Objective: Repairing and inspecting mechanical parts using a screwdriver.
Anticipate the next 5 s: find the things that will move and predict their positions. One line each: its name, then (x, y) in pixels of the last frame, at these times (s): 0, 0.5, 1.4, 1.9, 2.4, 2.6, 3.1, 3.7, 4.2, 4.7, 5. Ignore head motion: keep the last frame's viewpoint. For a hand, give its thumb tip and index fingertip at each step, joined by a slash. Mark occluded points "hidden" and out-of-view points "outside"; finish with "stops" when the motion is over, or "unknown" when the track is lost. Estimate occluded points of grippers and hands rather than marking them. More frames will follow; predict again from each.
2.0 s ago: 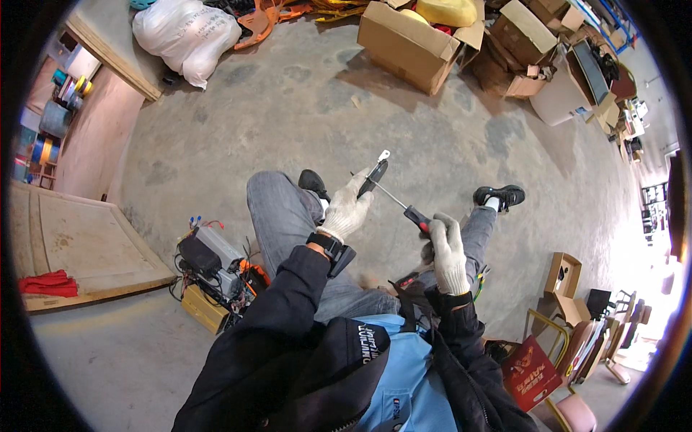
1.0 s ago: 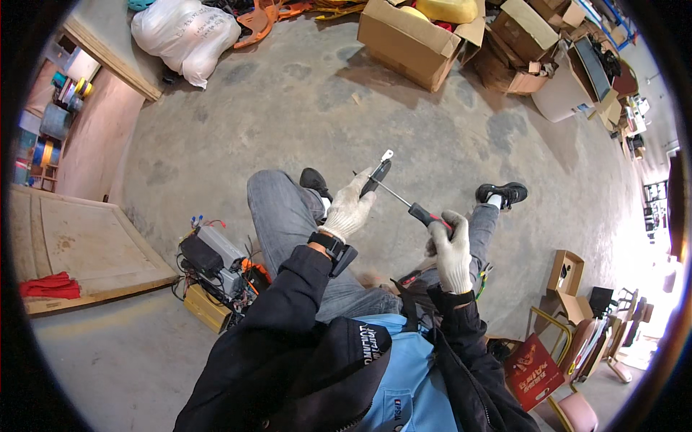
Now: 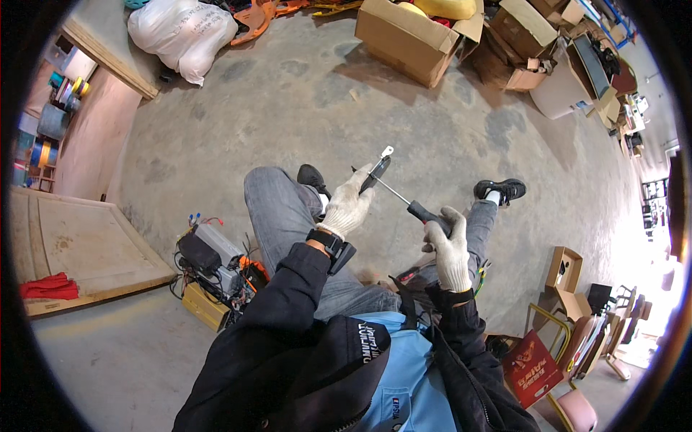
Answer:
black and red screwdriver: (414, 207) (414, 207) (442, 196) (415, 213) (418, 195) (410, 183) (391, 178) (409, 174) (383, 245) (376, 240) (378, 240)
black mechanical part with metal bracket: (375, 174) (375, 174) (381, 184) (398, 223) (398, 203) (390, 192) (370, 187) (350, 184) (353, 191) stops
left hand: (370, 193)/(366, 167) (371, 192)/(366, 165) (376, 201)/(381, 177) (396, 229)/(400, 218) (395, 188)/(402, 180) (387, 175)/(391, 168) (373, 171)/(372, 163) (352, 168)/(350, 165) (354, 181)/(357, 178) (356, 175)/(331, 164) (354, 191)/(360, 183)
right hand: (439, 219)/(441, 212) (434, 220)/(445, 208) (449, 216)/(442, 217) (409, 229)/(420, 213) (406, 214)/(411, 211) (398, 205)/(401, 204) (379, 195)/(383, 195) (402, 179)/(399, 188) (378, 249)/(382, 257) (373, 242)/(378, 251) (374, 241)/(378, 250)

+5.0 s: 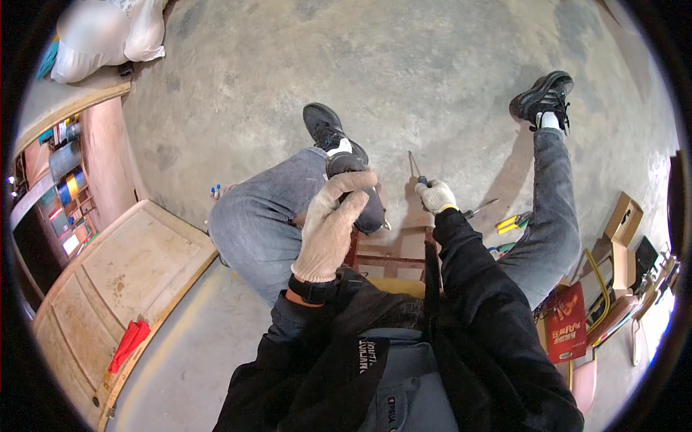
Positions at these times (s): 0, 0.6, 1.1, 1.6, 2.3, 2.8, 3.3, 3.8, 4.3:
black and red screwdriver: (422, 179) (426, 197) (425, 251) (428, 257) (425, 265) (428, 261) (426, 263) (426, 265) (443, 269)
black mechanical part with metal bracket: (362, 198) (358, 190) (362, 205) (366, 215) (373, 217) (378, 215) (375, 227) (370, 221) (372, 227)
left hand: (362, 195)/(370, 175) (350, 171)/(360, 159) (340, 178)/(367, 179) (351, 191)/(369, 190) (357, 193)/(383, 191) (353, 185)/(385, 189) (353, 204)/(386, 202) (353, 200)/(372, 198) (363, 212)/(377, 208)
right hand: (417, 183)/(423, 190) (429, 217)/(429, 209) (427, 278)/(431, 257) (429, 284)/(433, 259) (429, 289)/(431, 273) (429, 285)/(429, 263) (426, 288)/(427, 264) (428, 289)/(428, 266) (443, 297)/(448, 266)

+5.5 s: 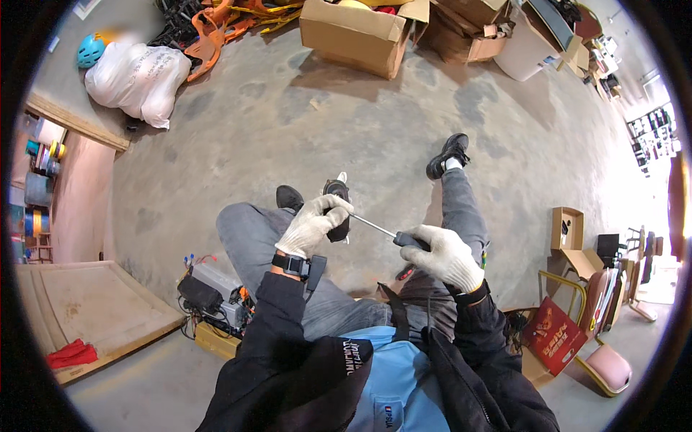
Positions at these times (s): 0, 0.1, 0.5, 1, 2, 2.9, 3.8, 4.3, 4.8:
black and red screwdriver: (400, 238) (401, 239) (399, 240) (397, 227) (404, 219) (412, 212) (386, 218) (382, 218) (379, 217)
black mechanical part with metal bracket: (337, 211) (337, 213) (339, 209) (337, 212) (338, 214) (333, 209) (328, 208) (323, 202) (322, 202)
left hand: (345, 212)/(350, 213) (346, 216)/(350, 217) (351, 215)/(349, 222) (343, 210)/(344, 216) (347, 206)/(350, 209) (336, 200)/(325, 174) (331, 204)/(326, 189) stops
right hand: (407, 252)/(407, 240) (408, 252)/(408, 240) (405, 249)/(411, 237) (416, 232)/(421, 218) (430, 229)/(433, 213) (439, 224)/(441, 210) (414, 232)/(410, 221) (408, 235)/(407, 222) (404, 235)/(404, 222)

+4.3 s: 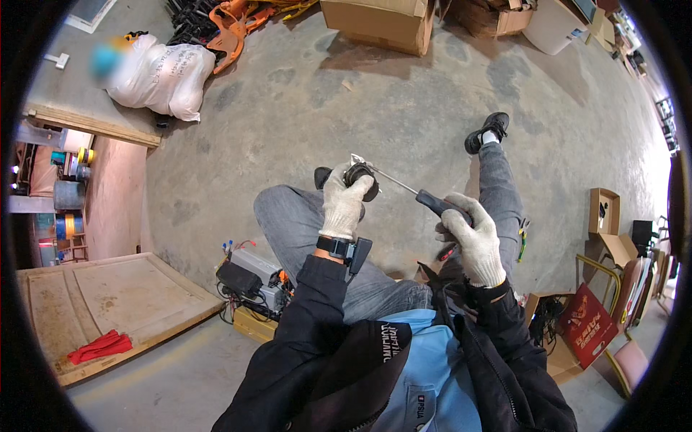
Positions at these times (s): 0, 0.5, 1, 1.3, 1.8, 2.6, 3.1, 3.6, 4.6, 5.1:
black and red screwdriver: (423, 197) (420, 196) (419, 197) (412, 198) stops
right hand: (449, 214)/(448, 200) (446, 214)/(445, 200) (440, 220)/(442, 203) (429, 224)/(432, 202) (425, 226)/(424, 198) (432, 220)/(434, 199) (433, 218)/(431, 199) (436, 216)/(434, 200) stops

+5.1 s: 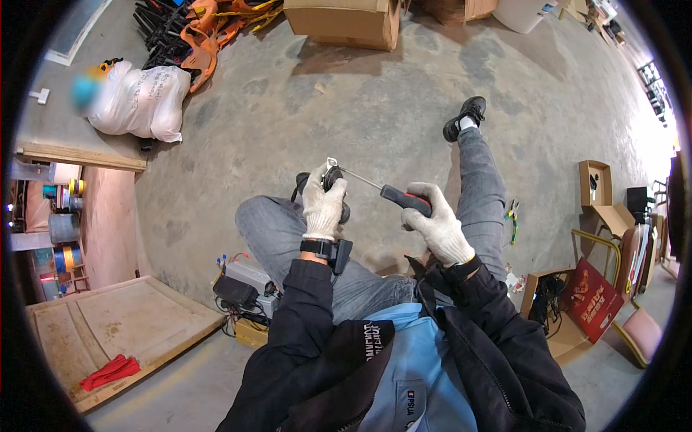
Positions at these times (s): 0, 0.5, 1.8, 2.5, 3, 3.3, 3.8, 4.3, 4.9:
right hand: (409, 205)/(412, 189) (407, 210)/(411, 193) (411, 204)/(419, 189) (414, 203)/(420, 189) (414, 199)/(417, 190) (409, 206)/(407, 199) (405, 208)/(400, 204) stops

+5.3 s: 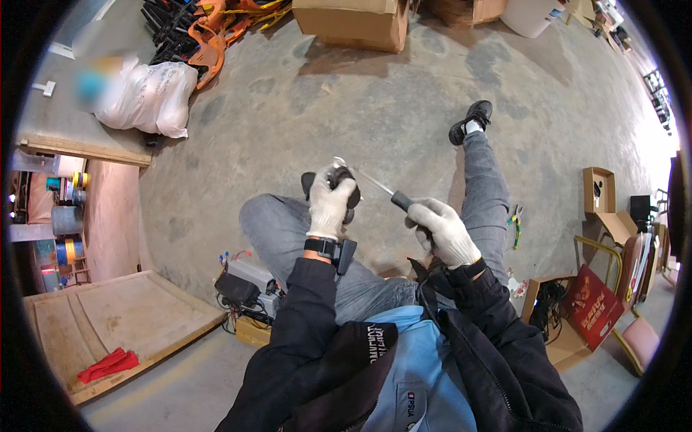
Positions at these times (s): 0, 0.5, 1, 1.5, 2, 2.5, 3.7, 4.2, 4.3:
black and red screwdriver: (398, 198) (433, 191) (439, 184) (439, 184) (438, 190) (440, 188) (414, 152) (378, 161) (386, 171)
black mechanical part with metal bracket: (346, 187) (368, 182) (391, 183) (392, 182) (392, 186) (393, 183) (348, 154) (193, 313) (207, 342)
left hand: (348, 180)/(343, 171) (340, 166)/(352, 163) (366, 163)/(381, 168) (364, 161)/(381, 163) (385, 172)/(389, 169) (380, 167)/(384, 163) (372, 159)/(358, 158) (200, 300)/(202, 296) (213, 330)/(216, 330)
right hand: (414, 212)/(408, 209) (413, 201)/(413, 204) (421, 193)/(420, 187) (419, 198)/(422, 189) (419, 203)/(421, 194) (420, 200)/(421, 190) (397, 157)/(399, 161) (368, 162)/(368, 169) (371, 160)/(367, 168)

